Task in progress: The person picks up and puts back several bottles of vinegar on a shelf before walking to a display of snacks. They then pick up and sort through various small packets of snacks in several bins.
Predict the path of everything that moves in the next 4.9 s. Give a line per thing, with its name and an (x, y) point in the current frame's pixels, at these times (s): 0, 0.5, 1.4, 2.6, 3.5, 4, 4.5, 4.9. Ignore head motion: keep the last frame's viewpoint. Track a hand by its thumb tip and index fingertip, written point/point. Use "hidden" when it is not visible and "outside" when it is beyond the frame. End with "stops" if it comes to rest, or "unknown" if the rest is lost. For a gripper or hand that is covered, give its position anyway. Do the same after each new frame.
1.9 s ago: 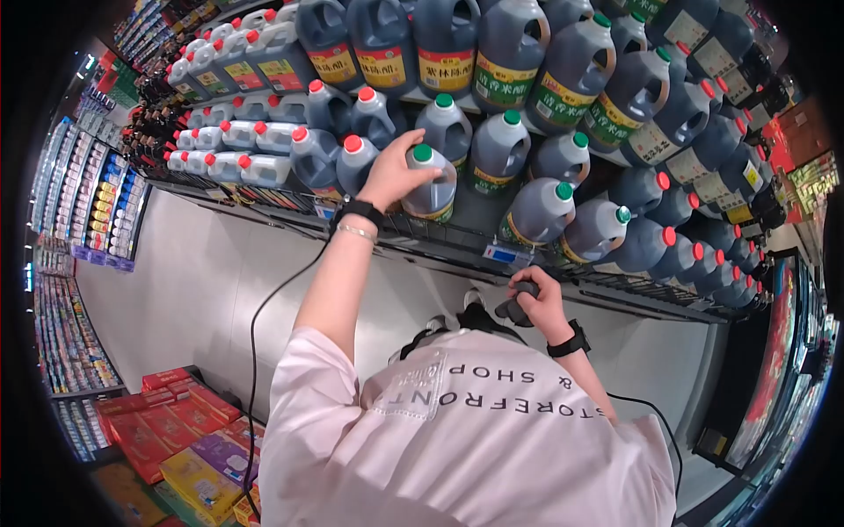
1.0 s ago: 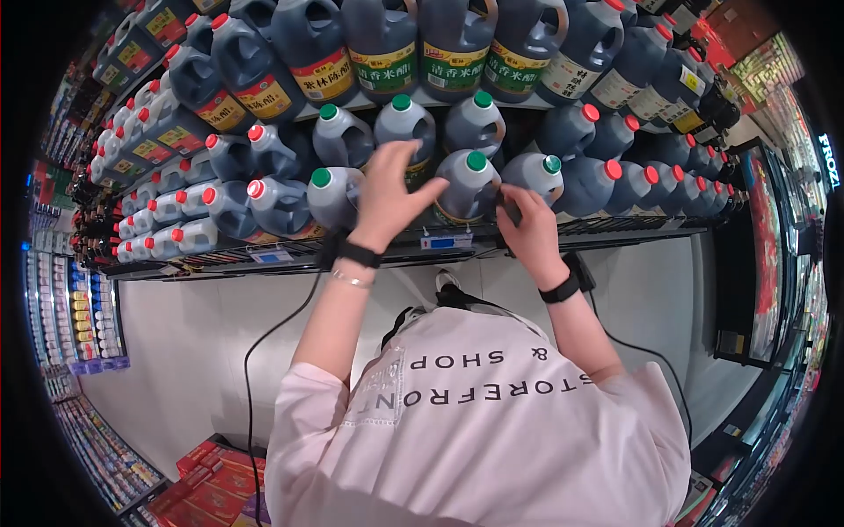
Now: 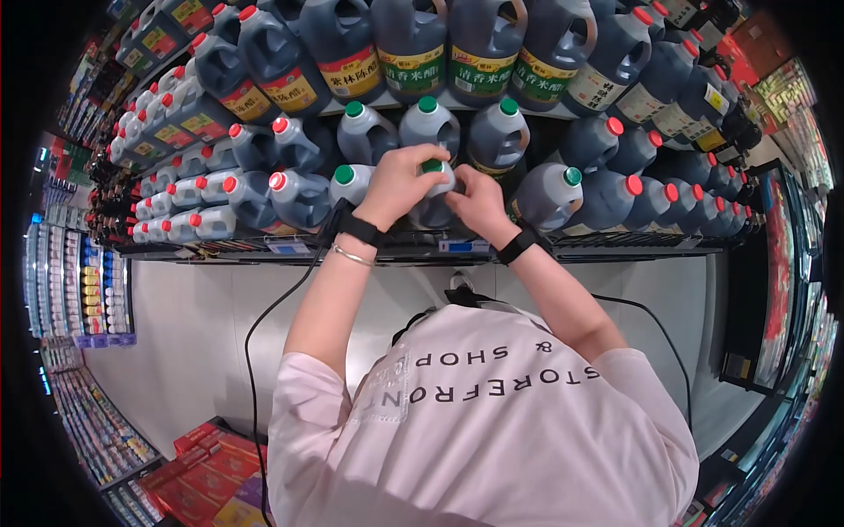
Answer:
green-capped vinegar jug: (547, 196) (547, 196) (506, 200) (488, 194) stops
dark gray cloth: (558, 219) (573, 218) hidden hidden (489, 228) (274, 295) (169, 247) hidden
left hand: (441, 176)/(443, 157) (472, 185)/(474, 151) (520, 189)/(526, 159) (377, 277)/(364, 259) outside (176, 498)/(173, 494) (135, 312)/(115, 286) (172, 307)/(158, 290)
right hand: (446, 198)/(453, 185) (560, 209)/(568, 201) (504, 195)/(511, 190) (514, 139)/(520, 139) (482, 162)/(499, 120) (263, 294)/(240, 263) (168, 254)/(158, 239) (174, 127)/(165, 95)

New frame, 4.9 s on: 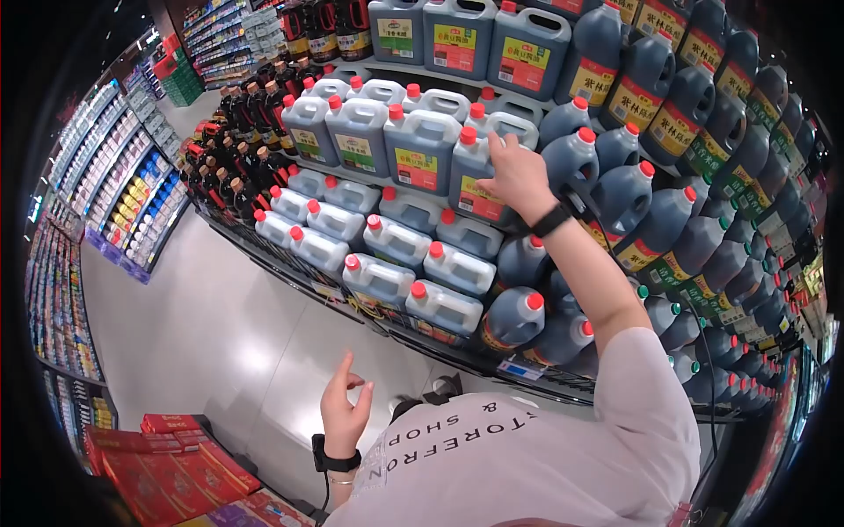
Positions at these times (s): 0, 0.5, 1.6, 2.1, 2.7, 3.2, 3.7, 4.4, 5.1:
left hand: (372, 387)/(351, 356) (311, 365)/(299, 334) (301, 328)/(301, 300) (319, 316)/(322, 289) (314, 321)/(316, 293) (332, 322)/(336, 295) (328, 325)/(333, 297) (342, 317)/(346, 292) (343, 314)/(348, 289)
right hand: (482, 184)/(494, 139) (470, 177)/(501, 146) (549, 187)/(582, 165) (547, 174)/(598, 159) (617, 199)/(665, 188) (605, 207)/(653, 195) (604, 205)/(656, 200) (645, 222)/(668, 234) (657, 209)/(683, 216)

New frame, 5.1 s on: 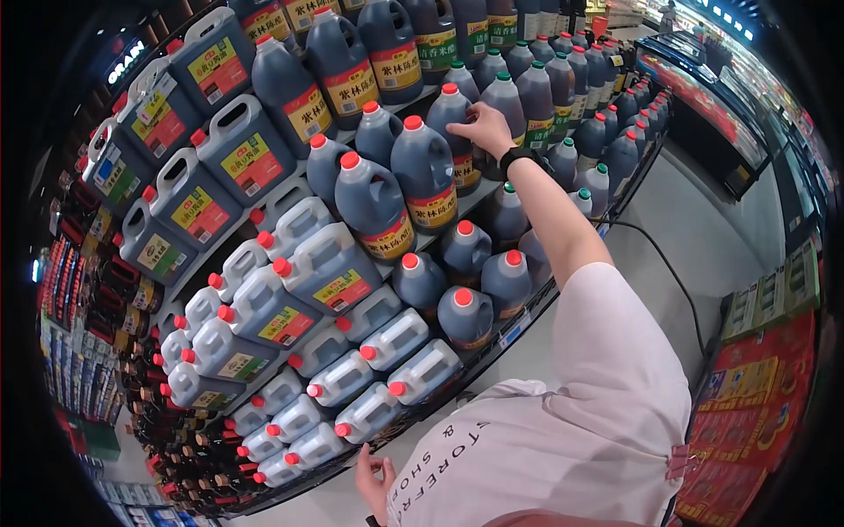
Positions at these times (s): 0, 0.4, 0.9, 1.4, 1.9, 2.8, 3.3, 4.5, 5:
dark gray cloth: hidden hidden hidden hidden hidden hidden hidden (496, 447) (590, 394)
left hand: (387, 462)/(365, 447) (393, 464)/(370, 449) (400, 472)/(376, 461) (401, 463)/(379, 450) (402, 458)/(382, 445) (405, 462)/(385, 451) (398, 460)/(378, 448) (488, 453)/(485, 441) (573, 393)/(567, 391)
right hand: (449, 133)/(471, 109) (438, 127)/(462, 99) (434, 128)/(462, 97) (437, 117)/(452, 94) (435, 103)/(447, 100) (447, 97)/(450, 99) (467, 184)/(469, 168) (493, 449)/(495, 426) (597, 395)/(597, 375)

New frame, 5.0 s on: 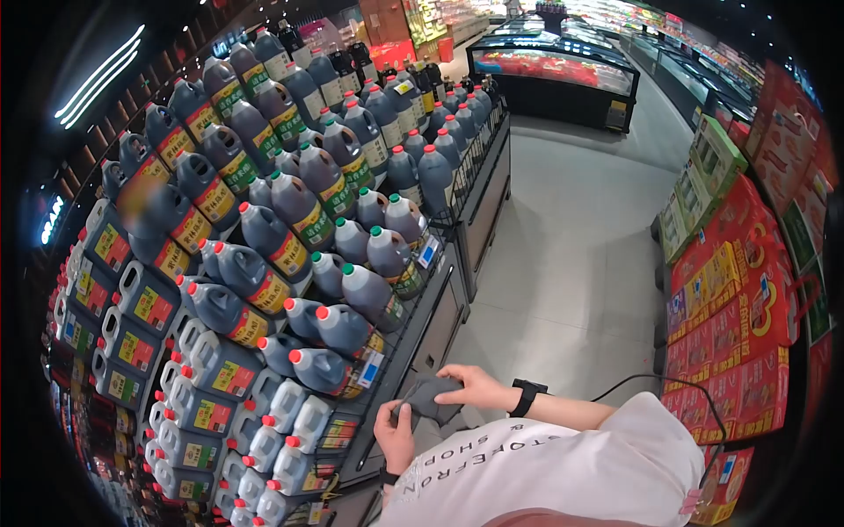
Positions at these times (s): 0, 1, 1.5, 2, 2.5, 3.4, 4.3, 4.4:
dark gray cloth: (433, 401) (535, 241) (591, 268) (611, 239) (579, 201) (570, 191) (584, 201) (586, 203)
red-capped vinegar jug with white label: (404, 177) (404, 177) (404, 177) (408, 167) (401, 148) hidden hidden hidden
left hand: (406, 405)/(404, 405) (514, 227)/(512, 225) (413, 152)/(392, 147) (401, 157)/(390, 153) (424, 136)/(406, 130) (422, 151)/(412, 138) (447, 115)/(436, 112) (446, 115)/(435, 112)
right hand: (438, 400)/(438, 381) (554, 234)/(550, 242) (587, 265)/(591, 268) (606, 230)/(610, 235) (574, 200)/(579, 203) (565, 185)/(570, 190) (579, 200)/(583, 205) (582, 203)/(586, 208)

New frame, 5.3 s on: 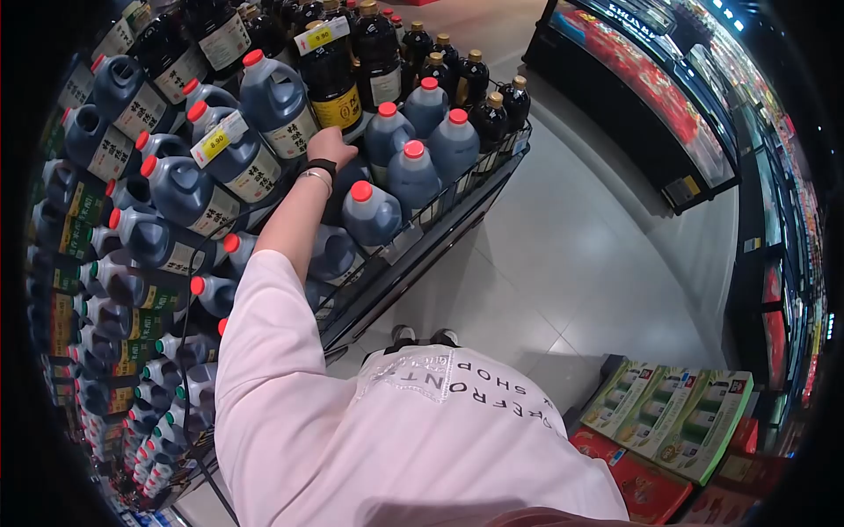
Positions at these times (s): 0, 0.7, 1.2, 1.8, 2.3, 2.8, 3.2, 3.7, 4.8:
left hand: (349, 148)/(337, 142) (295, 148)/(288, 131) (257, 255)/(248, 240) (265, 243)/(251, 239) (269, 244)/(250, 239) (280, 62)/(270, 37) (284, 72)/(271, 59) (280, 69)/(264, 62) (578, 250)/(592, 240)
right hand: (513, 388)/(515, 393) (519, 370)/(523, 374) (518, 334)/(521, 338) (515, 355)/(520, 359) (507, 353)/(511, 355) (511, 358)/(515, 360) (508, 385)/(513, 388) (513, 363)/(514, 366) (536, 368)/(536, 371)

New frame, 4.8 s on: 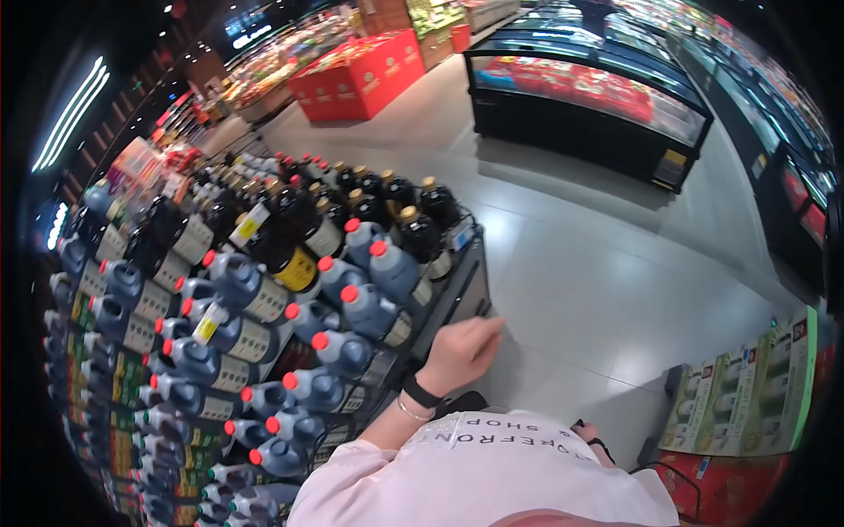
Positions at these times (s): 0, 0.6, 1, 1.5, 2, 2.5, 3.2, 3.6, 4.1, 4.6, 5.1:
dark gray cloth: (578, 426) (608, 358) (624, 309) (623, 223) (581, 187) (542, 158) (476, 110) (466, 105) (456, 99) (434, 80) hidden
left hand: (496, 336)/(502, 322) (548, 258)/(549, 250) (566, 185)/(566, 181) (555, 146)/(552, 145) (487, 220)/(483, 228) (472, 187)/(472, 193) (436, 146)/(439, 149) (415, 150)/(414, 154) (395, 125)/(396, 129) (389, 105)/(391, 107) (379, 98)/(381, 99)
right hand: (572, 429)/(575, 431) (594, 372)/(596, 379) (623, 312)/(627, 319) (619, 216)/(622, 224) (590, 218)/(595, 222) (541, 155)/(545, 158) (471, 106)/(476, 106) (494, 124)/(498, 124) (453, 100)/(456, 102) (430, 80)/(434, 81) (441, 83)/(445, 84)

